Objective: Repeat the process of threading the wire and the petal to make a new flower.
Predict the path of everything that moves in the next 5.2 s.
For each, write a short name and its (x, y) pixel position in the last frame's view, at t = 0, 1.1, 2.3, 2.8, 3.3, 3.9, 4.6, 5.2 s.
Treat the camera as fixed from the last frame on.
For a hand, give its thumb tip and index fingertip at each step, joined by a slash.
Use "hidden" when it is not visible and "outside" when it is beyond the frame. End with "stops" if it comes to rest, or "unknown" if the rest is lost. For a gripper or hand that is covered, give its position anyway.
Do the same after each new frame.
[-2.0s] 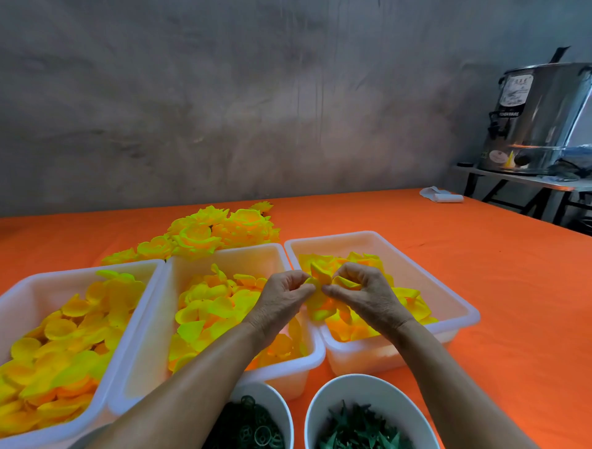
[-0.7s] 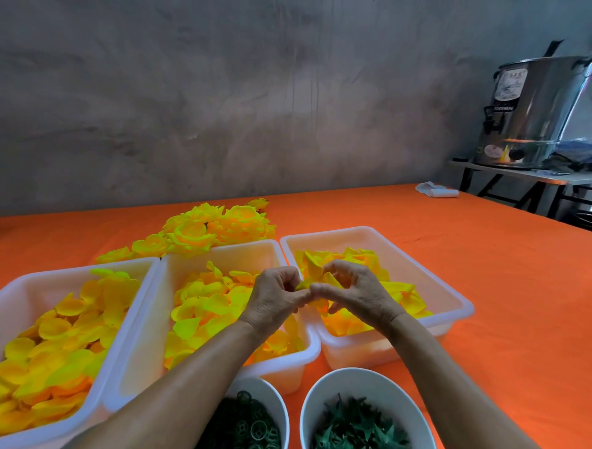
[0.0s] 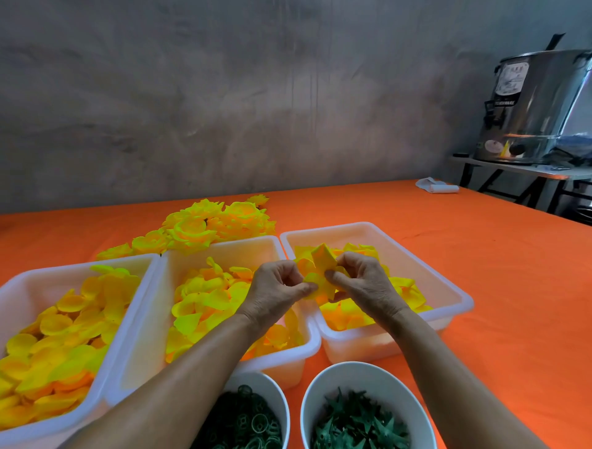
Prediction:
stack of yellow fabric petals: (324, 268) (379, 244) (376, 240) (393, 238) (350, 242) (327, 259) (330, 267) (355, 247)
yellow square-lobed fabric petal: hidden (303, 260) (329, 262) (339, 264) hidden hidden hidden hidden
left hand: (317, 286)/(303, 289) (295, 258)/(290, 264) (320, 282)/(320, 253) (318, 282)/(307, 244) (341, 281)/(326, 265) (301, 261)/(308, 257) (310, 272)/(295, 279) (299, 261)/(305, 263)
right hand: (326, 272)/(328, 274) (381, 251)/(380, 252) (381, 246)/(381, 247) (399, 245)/(400, 245) (358, 247)/(357, 251) (333, 258)/(337, 264) (330, 270)/(337, 269) (364, 252)/(361, 249)

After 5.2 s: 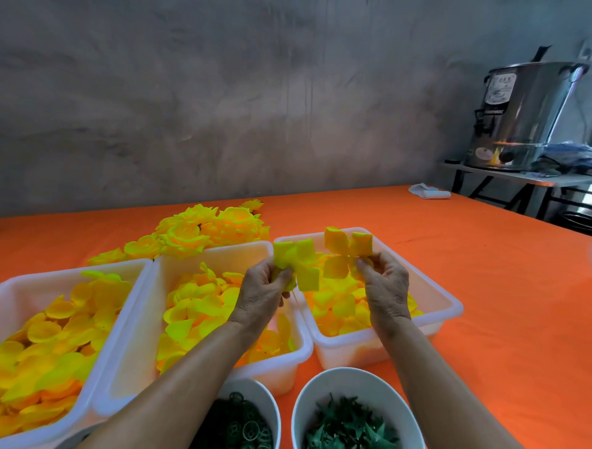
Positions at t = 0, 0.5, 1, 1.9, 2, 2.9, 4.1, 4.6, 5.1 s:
stack of yellow fabric petals: (348, 253) (383, 257) hidden hidden hidden hidden hidden hidden hidden
yellow square-lobed fabric petal: (297, 262) (303, 267) (307, 280) (331, 295) (331, 295) hidden hidden hidden hidden
left hand: (292, 267)/(297, 269) (290, 270)/(296, 270) (301, 278)/(302, 274) (278, 254)/(278, 257) (267, 246)/(268, 248) (74, 332)/(80, 340) outside outside outside
right hand: (356, 258)/(354, 255) (371, 269)/(374, 264) (313, 279)/(315, 265) (340, 285)/(341, 271) (341, 296)/(339, 280) (287, 294)/(290, 290) outside outside outside

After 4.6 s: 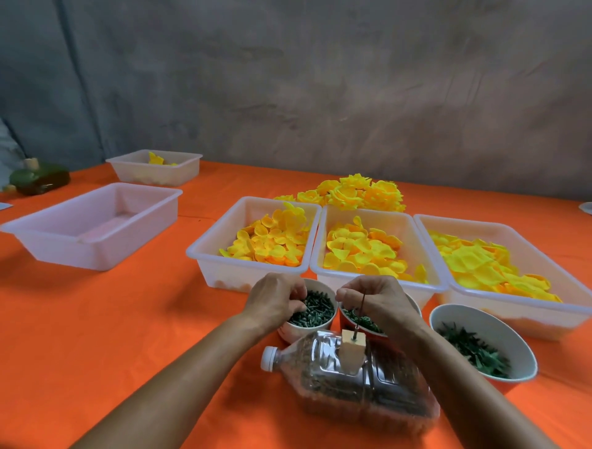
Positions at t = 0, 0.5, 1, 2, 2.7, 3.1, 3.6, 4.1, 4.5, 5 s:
small green plastic flower core: hidden (310, 279) (339, 241) hidden (385, 263) (379, 271) (365, 278) (365, 280) (365, 279) (369, 283)
left hand: (305, 303)/(305, 293) (311, 287)/(314, 281) (352, 249)/(344, 243) (363, 245)/(361, 244) (361, 272)/(358, 263) (367, 295)/(364, 287) (367, 293)/(366, 291) (370, 294)/(366, 293) stops
right hand: (334, 290)/(338, 298) (339, 292)/(343, 299) (347, 247)/(337, 256) (360, 245)/(350, 248) (390, 265)/(390, 262) (384, 276)/(383, 270) (373, 279)/(371, 275) (372, 287)/(368, 280) (371, 287)/(367, 279) (372, 290)/(371, 285)

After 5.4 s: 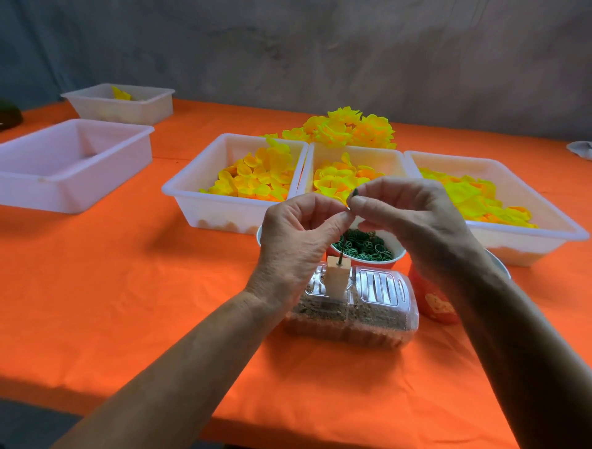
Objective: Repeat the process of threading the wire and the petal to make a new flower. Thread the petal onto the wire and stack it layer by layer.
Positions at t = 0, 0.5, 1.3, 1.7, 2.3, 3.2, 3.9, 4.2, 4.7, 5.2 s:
small green plastic flower core: (351, 201) (342, 250) (339, 258) stops
yellow round-lobed fabric petal: hidden hidden hidden hidden (272, 171) (279, 164) (336, 154) (358, 157) (371, 175) (361, 188)
left hand: (355, 212)/(351, 213) (335, 228)/(341, 223) (265, 184)/(261, 182) (259, 186)/(246, 198) (257, 178)/(249, 180) (253, 166)/(245, 167) (306, 150)/(294, 160) (344, 142)/(332, 153) (359, 175)/(360, 157) (346, 184)/(351, 179)
right hand: (345, 206)/(349, 205) (341, 244)/(340, 251) (338, 252)/(341, 253) (337, 255)/(337, 252) (346, 252)/(344, 243) (337, 209)/(334, 206) (339, 163)/(343, 155) (358, 165)/(366, 157) (380, 180)/(385, 180) (363, 193)/(374, 189)

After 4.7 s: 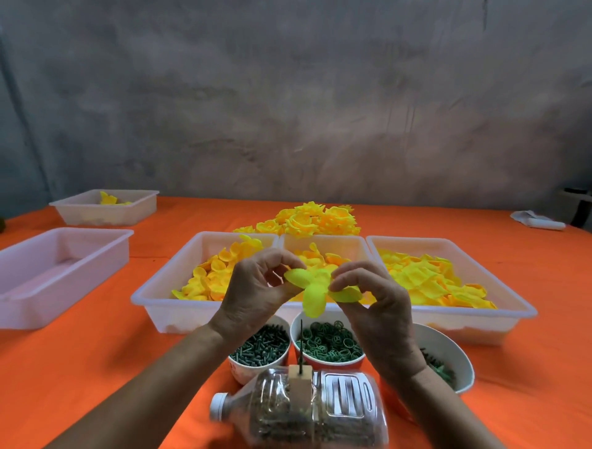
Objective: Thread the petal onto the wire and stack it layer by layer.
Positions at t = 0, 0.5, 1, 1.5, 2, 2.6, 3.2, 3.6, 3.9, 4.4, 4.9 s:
yellow round-lobed fabric petal: (319, 284) (309, 299) (311, 289) (308, 300) (296, 313) (293, 320) (300, 331) (298, 334) (301, 338) (299, 353) (299, 372)
left hand: (310, 282)/(306, 269) (296, 296)/(300, 291) (304, 292)/(303, 275) (306, 324)/(294, 321) (308, 328)/(306, 333) (307, 326)/(306, 323) (296, 331)/(287, 325) (282, 316)/(288, 312) (283, 312)/(282, 321) (281, 328)/(281, 333) (284, 349)/(284, 355)
right hand: (327, 288)/(330, 290) (312, 303)/(319, 301) (308, 295)/(308, 288) (315, 304)/(315, 287) (307, 326)/(303, 308) (304, 330)/(298, 319) (307, 328)/(294, 322) (311, 324)/(300, 323) (320, 328)/(308, 327) (313, 336)/(309, 338) (314, 358)/(308, 363)

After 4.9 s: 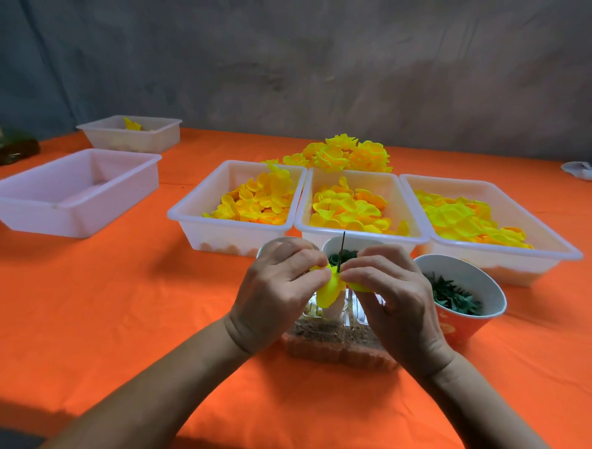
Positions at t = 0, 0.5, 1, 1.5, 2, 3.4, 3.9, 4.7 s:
left hand: (323, 258)/(321, 266) (323, 266)/(323, 271) (328, 262)/(325, 268) (340, 282)/(333, 260) (330, 265)/(328, 267) (314, 264)/(321, 253) (350, 270)/(341, 268) (351, 273)/(340, 267)
right hand: (350, 271)/(344, 275) (350, 275)/(343, 279) (350, 272)/(344, 274) (344, 276)/(344, 271) (350, 270)/(347, 275) (331, 275)/(333, 268) (346, 278)/(349, 271) (352, 266)/(338, 263)

